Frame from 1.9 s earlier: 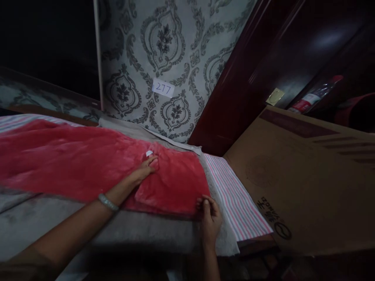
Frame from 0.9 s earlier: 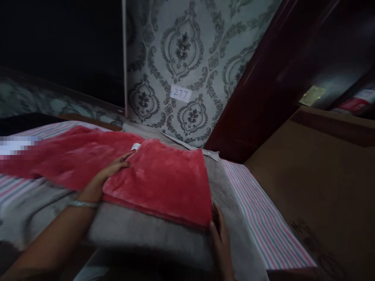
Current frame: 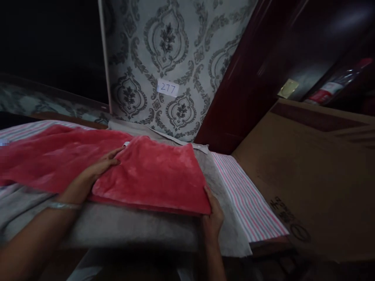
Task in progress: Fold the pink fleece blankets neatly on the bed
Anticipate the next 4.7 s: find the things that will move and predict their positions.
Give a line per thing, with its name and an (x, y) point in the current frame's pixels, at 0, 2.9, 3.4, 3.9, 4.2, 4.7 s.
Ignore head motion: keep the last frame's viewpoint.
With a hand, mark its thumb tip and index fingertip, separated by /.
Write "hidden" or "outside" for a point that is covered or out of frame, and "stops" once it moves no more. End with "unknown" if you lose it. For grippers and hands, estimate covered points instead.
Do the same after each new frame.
pink fleece blanket: (114, 172) (121, 164) (117, 165) (125, 165) (123, 170) (123, 170)
left hand: (123, 162)/(125, 148) (143, 155)/(142, 149) (134, 173)/(134, 152) (145, 159)/(146, 148) (170, 184)/(171, 169) (172, 166)/(173, 158)

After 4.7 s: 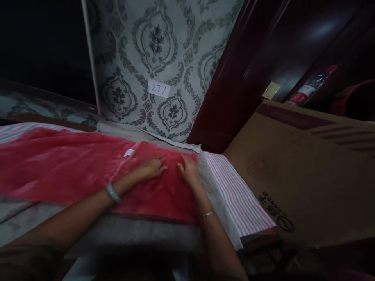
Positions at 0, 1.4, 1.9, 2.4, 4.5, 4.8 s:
pink fleece blanket: (108, 170) (108, 170) (105, 183) (111, 178) (137, 178) (137, 176)
left hand: (165, 167)/(165, 160) (114, 179)/(116, 170) outside outside unknown
right hand: (180, 165)/(182, 156) (176, 170)/(178, 163) (176, 172)/(179, 164) (176, 170)/(178, 162) (172, 153)/(171, 152) (158, 151)/(156, 147)

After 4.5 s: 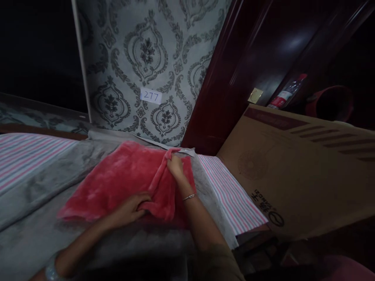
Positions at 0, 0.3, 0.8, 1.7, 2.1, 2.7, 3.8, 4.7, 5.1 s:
pink fleece blanket: (132, 183) (131, 181) (132, 183) (137, 183) (139, 183) (141, 182) (146, 185) stops
right hand: (166, 157)/(165, 156) (153, 156)/(151, 152) (168, 158)/(169, 152) (180, 160)/(180, 153) (175, 158)/(177, 160) unknown

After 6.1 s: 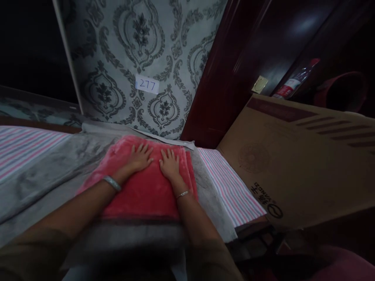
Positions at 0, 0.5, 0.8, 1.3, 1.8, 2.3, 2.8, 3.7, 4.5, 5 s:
left hand: (152, 158)/(152, 148) (143, 155)/(142, 146) (136, 151)/(134, 143) (124, 161)/(123, 153) (144, 193)/(146, 176) (120, 194)/(122, 178) (109, 218)/(112, 192) (133, 214)/(133, 200) unknown
right hand: (159, 160)/(160, 150) (170, 158)/(172, 150) (171, 157)/(175, 151) (172, 159)/(176, 152) (154, 190)/(157, 175) (179, 197)/(183, 184) (187, 203)/(189, 188) (191, 168)/(193, 155) (195, 203)/(193, 201) (194, 198)/(196, 189)

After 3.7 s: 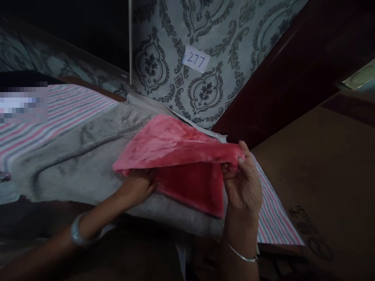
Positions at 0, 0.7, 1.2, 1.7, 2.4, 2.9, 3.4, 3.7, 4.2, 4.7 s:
pink fleece blanket: (176, 160) (173, 158) (172, 155) (168, 155) (169, 155) (173, 158) (169, 159) (171, 160) (171, 159) (170, 156)
right hand: (235, 159)/(239, 145) (221, 197)/(218, 194) (221, 191)/(223, 182) (214, 140)/(216, 137) (212, 156)/(218, 146) (206, 146)/(207, 137) (196, 146)/(200, 139) (204, 145)/(209, 140) stops

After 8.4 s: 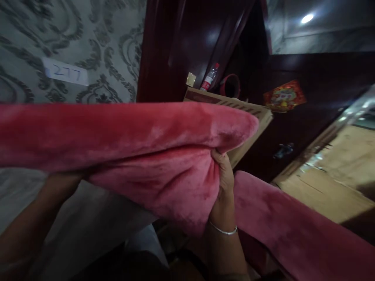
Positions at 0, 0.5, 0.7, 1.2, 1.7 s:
pink fleece blanket: (158, 152) (251, 162) (299, 184) (290, 218) (287, 214)
right hand: (209, 148)/(207, 143) (349, 165)/(339, 160) outside/(369, 172) (343, 208)/(346, 207) (353, 207)/(356, 202)

